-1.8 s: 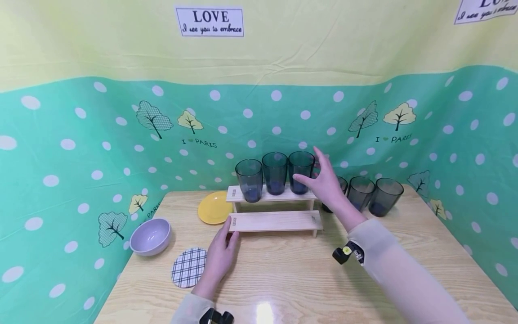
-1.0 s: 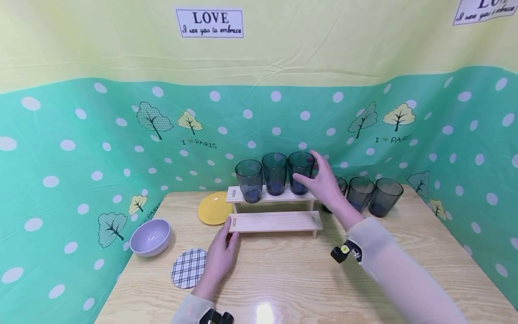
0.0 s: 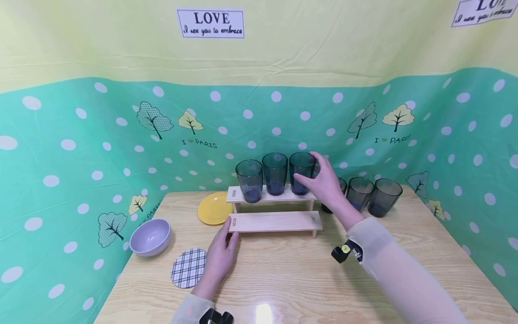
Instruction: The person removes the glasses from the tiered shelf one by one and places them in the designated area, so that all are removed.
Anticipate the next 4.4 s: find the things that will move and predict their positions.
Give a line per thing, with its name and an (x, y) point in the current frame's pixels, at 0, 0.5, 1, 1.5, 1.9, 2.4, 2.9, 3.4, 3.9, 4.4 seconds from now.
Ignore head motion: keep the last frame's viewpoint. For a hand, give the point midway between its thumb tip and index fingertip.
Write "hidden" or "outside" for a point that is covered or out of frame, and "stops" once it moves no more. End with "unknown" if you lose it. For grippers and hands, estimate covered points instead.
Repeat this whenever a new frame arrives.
dark tinted glass: (302, 173) (304, 174) (309, 178) (327, 188) (338, 197) (346, 208) (347, 216) (345, 218) (342, 216) (341, 215)
right hand: (301, 162) (304, 164) (310, 168) (328, 178) (340, 188) (348, 199) (347, 207) (345, 210) stops

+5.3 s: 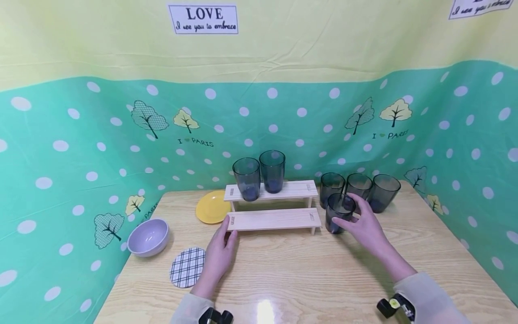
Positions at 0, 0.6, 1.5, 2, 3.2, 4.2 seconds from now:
right hand: (340, 206) (340, 206) (320, 169) (288, 159) (270, 160) (279, 162)

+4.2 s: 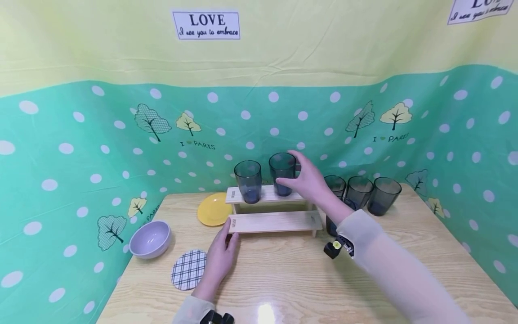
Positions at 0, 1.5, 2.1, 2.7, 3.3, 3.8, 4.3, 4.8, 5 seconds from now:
dark tinted glass: (283, 174) (317, 198) (339, 210) (369, 215) (380, 214) (377, 213) (370, 215) stops
right hand: (280, 164) (316, 189) (339, 202) (369, 207) (382, 205) (379, 205) (373, 206) (368, 206) (368, 206)

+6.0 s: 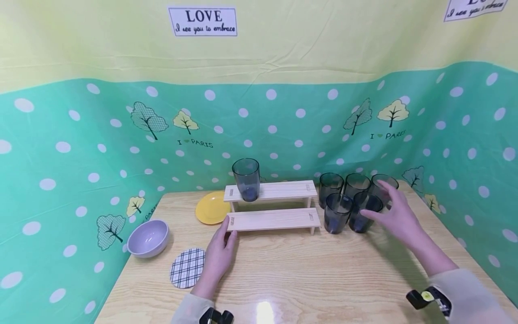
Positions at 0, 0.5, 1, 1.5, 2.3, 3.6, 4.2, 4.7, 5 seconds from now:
right hand: (370, 196) (359, 181) (329, 172) (297, 171) (262, 169) (242, 168) (242, 169) (242, 171) (245, 173)

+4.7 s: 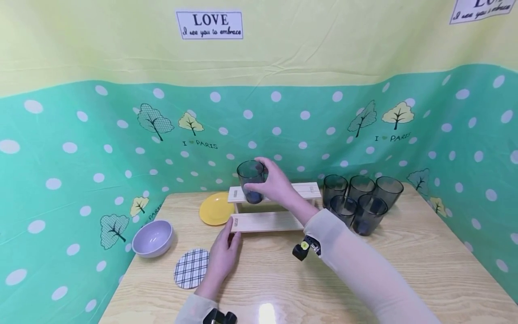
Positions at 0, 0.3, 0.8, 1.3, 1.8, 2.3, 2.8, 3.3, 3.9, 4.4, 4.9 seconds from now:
dark tinted glass: (253, 182) (255, 184) (265, 187) (280, 190) (298, 196) (322, 203) (354, 205) (390, 198) (417, 197) (423, 203) (413, 213)
right hand: (247, 172) (249, 174) (260, 177) (275, 181) (294, 187) (319, 195) (353, 195) (391, 186) (423, 182) (431, 190) (420, 199)

